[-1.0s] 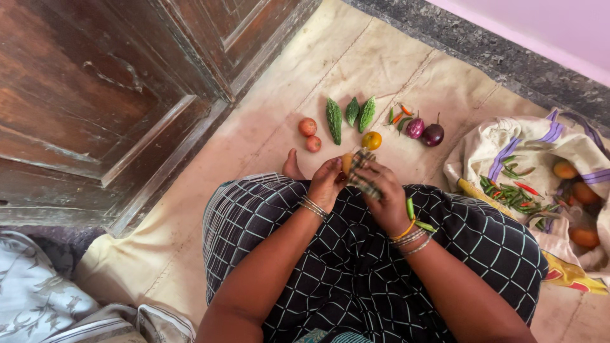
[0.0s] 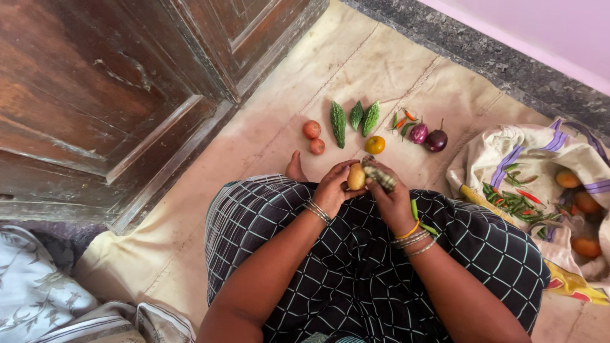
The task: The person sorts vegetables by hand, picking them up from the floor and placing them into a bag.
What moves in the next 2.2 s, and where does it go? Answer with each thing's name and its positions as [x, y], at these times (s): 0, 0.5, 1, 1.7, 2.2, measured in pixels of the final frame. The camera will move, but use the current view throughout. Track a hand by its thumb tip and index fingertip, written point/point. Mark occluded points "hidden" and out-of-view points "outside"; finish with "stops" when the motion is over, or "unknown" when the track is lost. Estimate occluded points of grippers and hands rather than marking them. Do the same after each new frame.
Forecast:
small checkered cloth: [378, 175] [368, 176] [359, 173] [366, 173] [384, 172]
left hand: [345, 167]/[356, 162] [354, 177]/[357, 168] [345, 166]/[344, 165] [356, 180]/[349, 164] [353, 171]/[355, 165]
right hand: [367, 183]/[368, 163] [363, 189]/[367, 169] [362, 192]/[356, 171] [363, 188]/[361, 167] [378, 176]/[374, 160]

